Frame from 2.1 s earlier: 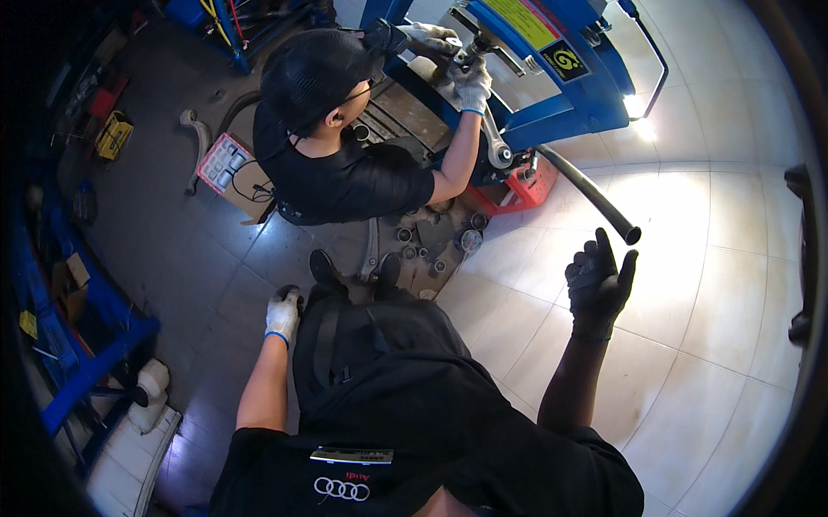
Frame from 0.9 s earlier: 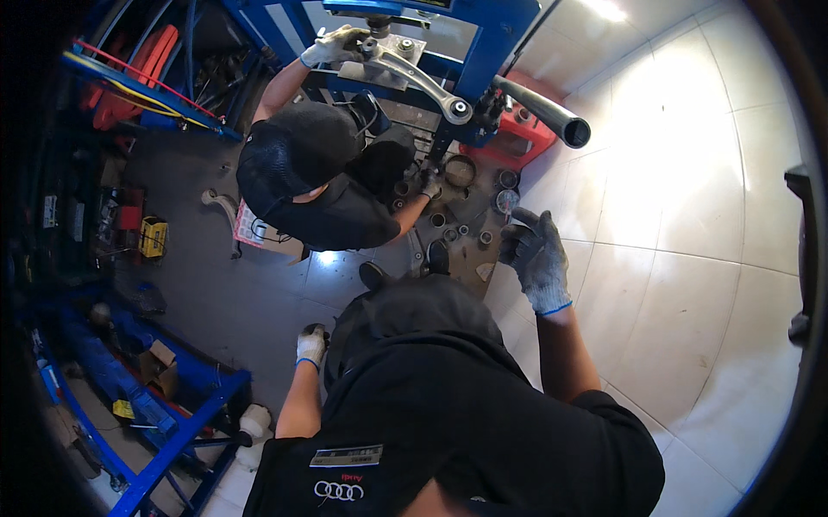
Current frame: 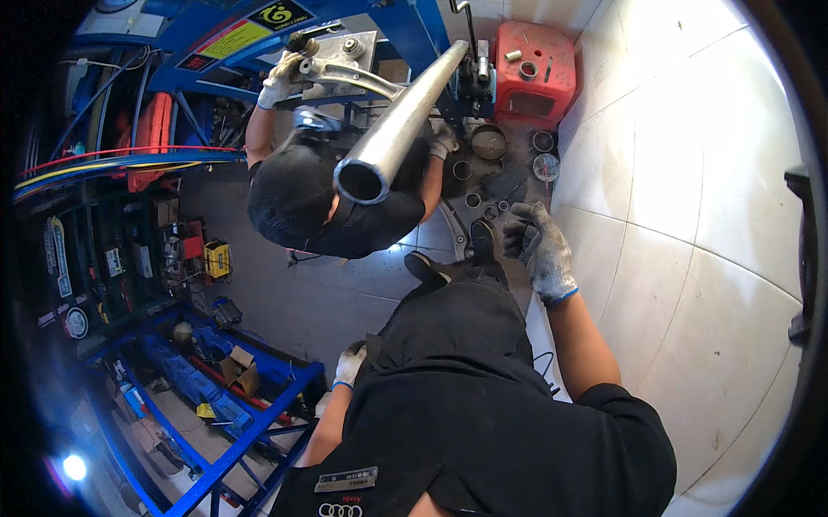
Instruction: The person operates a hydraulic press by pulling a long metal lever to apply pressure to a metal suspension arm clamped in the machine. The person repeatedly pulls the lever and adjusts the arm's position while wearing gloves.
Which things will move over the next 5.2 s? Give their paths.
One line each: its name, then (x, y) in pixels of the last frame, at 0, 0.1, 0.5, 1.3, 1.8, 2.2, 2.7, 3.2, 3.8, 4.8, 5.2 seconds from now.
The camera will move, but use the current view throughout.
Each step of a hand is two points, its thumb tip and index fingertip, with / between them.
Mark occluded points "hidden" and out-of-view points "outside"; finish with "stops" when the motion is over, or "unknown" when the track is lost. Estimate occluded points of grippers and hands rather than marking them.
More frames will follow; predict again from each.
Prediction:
long metal lever pipe: (404, 119) (404, 119) (404, 119) (404, 119) (404, 119) (404, 119) (395, 118) (426, 144) (448, 161) (456, 153) (467, 154)
left hand: (365, 350)/(362, 346) (366, 350)/(363, 347) (374, 352)/(370, 348) (379, 331)/(377, 329) (370, 323)/(370, 326) (366, 320)/(371, 320) (368, 326)/(370, 324) (366, 320)/(371, 320) (389, 272)/(391, 244) (461, 268)/(452, 242) (459, 269)/(448, 254)
right hand: (542, 205)/(516, 210) (537, 208)/(513, 213) (538, 207)/(516, 213) (543, 200)/(522, 203) (501, 197)/(478, 198) (460, 61)/(404, 92) (410, 110)/(379, 106) (431, 189)/(421, 182) (432, 231)/(434, 223) (445, 208)/(446, 210) (437, 239)/(458, 239)

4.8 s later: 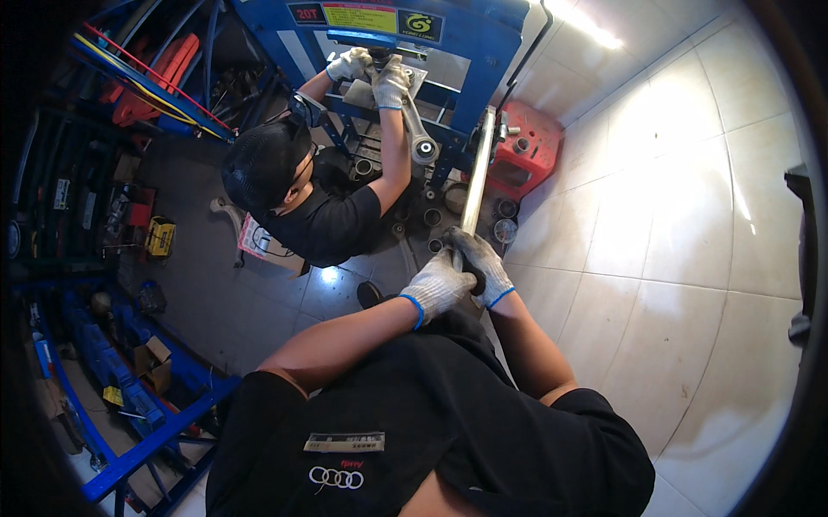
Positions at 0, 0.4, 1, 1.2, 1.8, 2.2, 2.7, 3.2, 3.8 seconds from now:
long metal lever pipe: (476, 190) (463, 198) (483, 181) (485, 176) (475, 193) stops
left hand: (469, 279)/(457, 259) (433, 295)/(422, 282) (486, 234)/(486, 242) (491, 223)/(494, 229) (471, 270)/(467, 269) (469, 270)/(463, 268) (467, 271)/(462, 267) (470, 262)/(466, 259) (469, 258)/(465, 267)
right hand: (454, 231)/(448, 236) (424, 263)/(438, 268) (482, 208)/(463, 216) (475, 192)/(456, 205) (453, 229)/(446, 235) (449, 229)/(442, 238) (449, 223)/(443, 234) (451, 212)/(444, 223) (454, 204)/(447, 212)

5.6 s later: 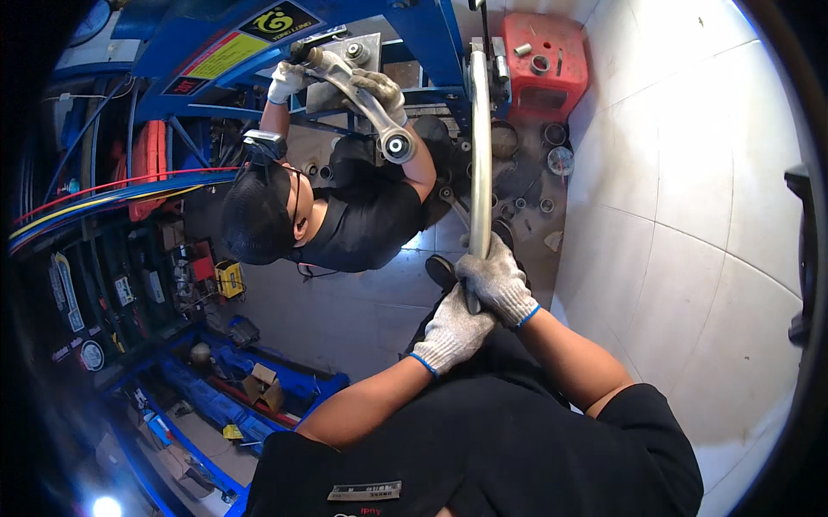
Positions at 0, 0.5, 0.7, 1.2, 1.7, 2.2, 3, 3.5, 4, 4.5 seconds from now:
long metal lever pipe: (481, 181) (482, 182) (477, 183) (462, 183) (460, 222) (491, 233) (491, 214) stops
left hand: (498, 310)/(479, 283) (493, 308)/(480, 285) (491, 316)/(473, 288) (481, 336)/(461, 311) (472, 394)/(443, 362) (499, 332)/(474, 319) (499, 319)/(477, 301) (492, 305)/(472, 292) (478, 295)/(484, 299) (495, 297)/(491, 291)
right hand: (462, 261)/(470, 243) (461, 265)/(472, 249) (455, 267)/(467, 249) (448, 276)/(457, 255) (432, 287)/(435, 282) (469, 259)/(471, 262) (476, 242)/(485, 235) (469, 234)/(468, 233) (468, 230)/(480, 230) (471, 241)/(494, 237)

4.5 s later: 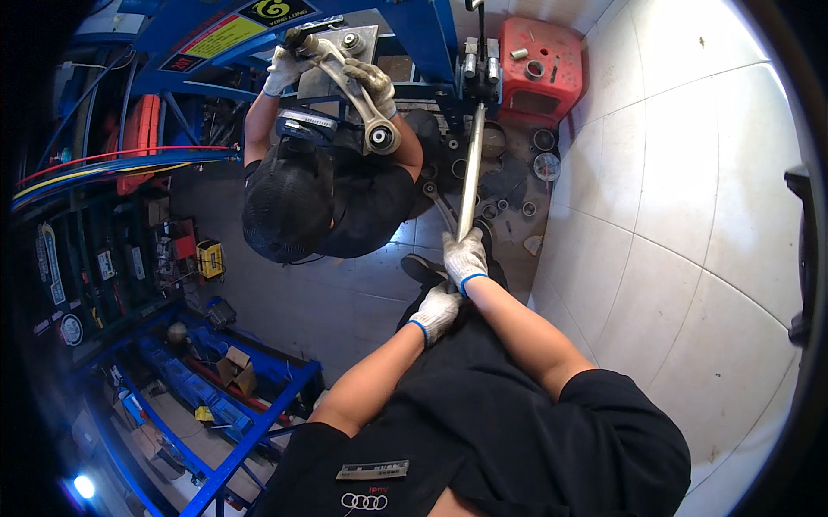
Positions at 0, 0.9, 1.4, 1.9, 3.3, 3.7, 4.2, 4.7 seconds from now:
long metal lever pipe: (467, 207) (464, 206) (466, 207) (475, 206) (475, 203) (475, 201) (474, 224) (470, 209)
left hand: (468, 294)/(464, 288) (451, 287)/(452, 296) (459, 290)/(453, 293) (477, 291)/(480, 299) (483, 294)/(478, 297) (480, 286)/(478, 287) (477, 339)/(453, 313) (467, 328)/(448, 295)
right hand: (447, 237)/(471, 235) (444, 231)/(465, 228) (444, 229)/(459, 225) (471, 218)/(455, 218) (453, 234)/(456, 235) (454, 224)/(457, 230) (451, 257)/(455, 258) (447, 229)/(451, 235)

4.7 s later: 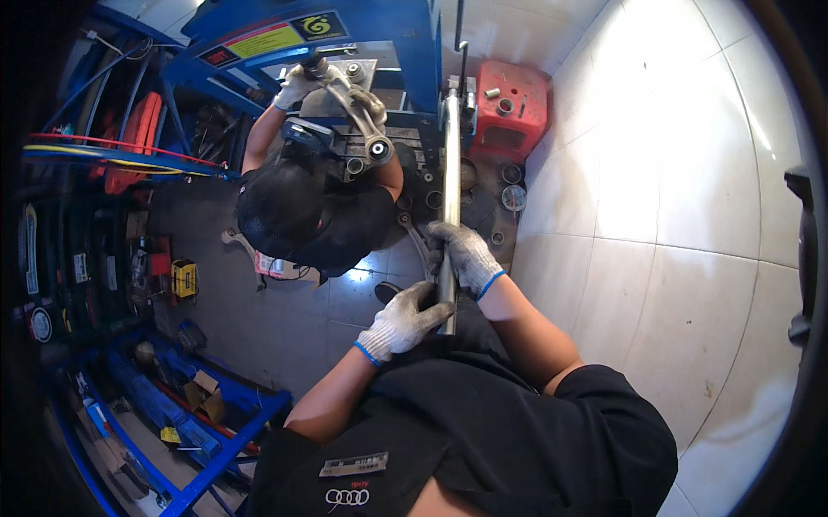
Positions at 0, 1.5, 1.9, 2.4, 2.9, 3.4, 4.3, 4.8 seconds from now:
long metal lever pipe: (452, 209) (442, 170) (437, 183) (445, 180) (444, 183) (466, 216) (467, 176) (473, 184)
left hand: (452, 308)/(431, 289) (369, 274)/(380, 263) (438, 266)/(404, 244) (441, 286)/(417, 261) (441, 281)/(416, 260) (479, 302)/(451, 268) (485, 249)/(477, 205) (467, 263)/(459, 253)
right hand: (431, 228)/(433, 235) (423, 215)/(421, 214) (414, 255)/(422, 249) (425, 268)/(434, 259) (423, 266)/(434, 257) (457, 295)/(459, 279) (485, 227)/(468, 224) (460, 261)/(466, 247)

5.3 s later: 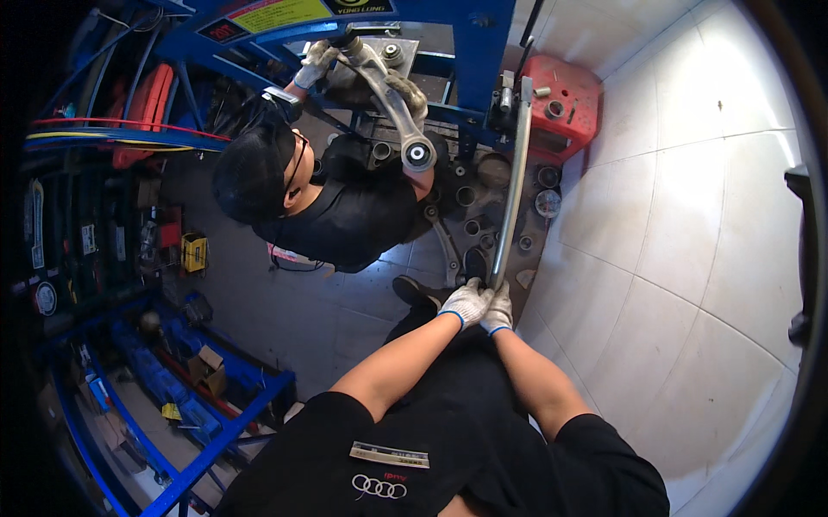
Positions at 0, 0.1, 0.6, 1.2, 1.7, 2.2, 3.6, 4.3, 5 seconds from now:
long metal lever pipe: (515, 194) (517, 203) (530, 192) (501, 202) (526, 200) (501, 202) (547, 202) (512, 210) (503, 206)
left hand: (490, 290)/(477, 282) (498, 289)/(483, 281) (542, 261)/(525, 252) (504, 270)/(483, 256) (545, 272)/(520, 238) (500, 270)/(479, 252) (557, 291)/(538, 256) (509, 296)/(492, 276) (500, 293)/(477, 270)
right hand: (480, 288)/(496, 280) (487, 289)/(494, 284) (494, 311)/(513, 289) (471, 303)/(470, 294) (488, 348)/(501, 318) (464, 304)/(467, 298) (534, 311)/(510, 317) (476, 315)/(481, 308) (469, 304)/(465, 298)

